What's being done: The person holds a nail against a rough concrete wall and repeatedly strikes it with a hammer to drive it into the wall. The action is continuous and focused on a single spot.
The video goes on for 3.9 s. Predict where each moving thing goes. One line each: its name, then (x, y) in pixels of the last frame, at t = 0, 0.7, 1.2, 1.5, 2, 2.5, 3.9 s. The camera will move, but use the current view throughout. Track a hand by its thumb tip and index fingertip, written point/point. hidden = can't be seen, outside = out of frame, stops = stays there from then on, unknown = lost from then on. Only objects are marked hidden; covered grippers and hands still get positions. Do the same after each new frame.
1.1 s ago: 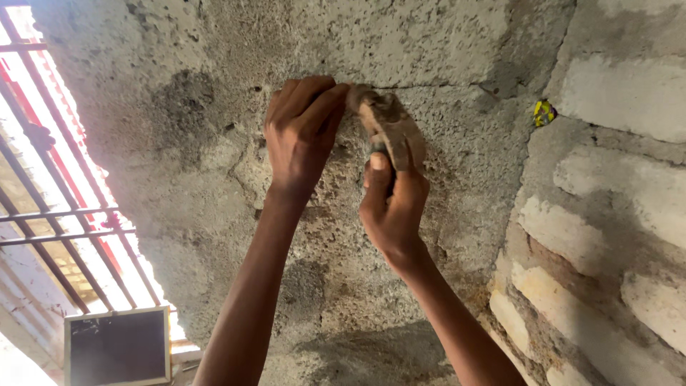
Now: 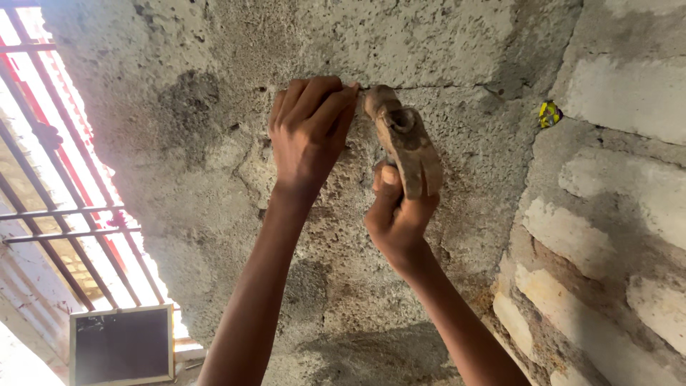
rusty claw hammer: (404, 139) (391, 133) (407, 136) (417, 140) (390, 129) (408, 136) (398, 132)
right hand: (388, 169)/(390, 147) (379, 166)/(380, 138) (387, 169)/(395, 144) (396, 169)/(408, 137) (382, 161)/(374, 142) (394, 168)/(400, 144) (389, 164)/(387, 140)

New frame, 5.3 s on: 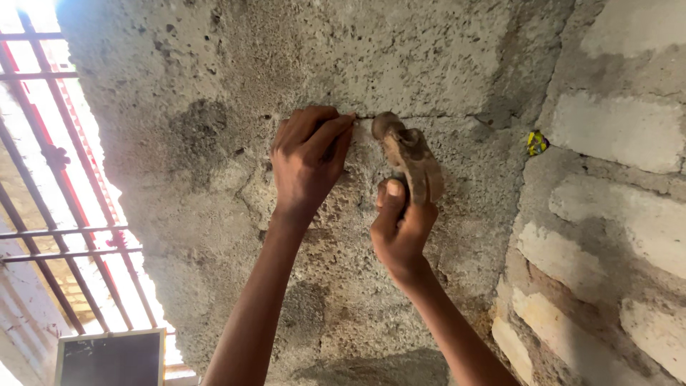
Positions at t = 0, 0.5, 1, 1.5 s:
rusty claw hammer: (408, 157) (386, 149) (397, 167) (400, 165)
right hand: (395, 182)/(401, 156) (378, 180)/(379, 156) (386, 192)/(392, 172) (385, 192)/(391, 173)

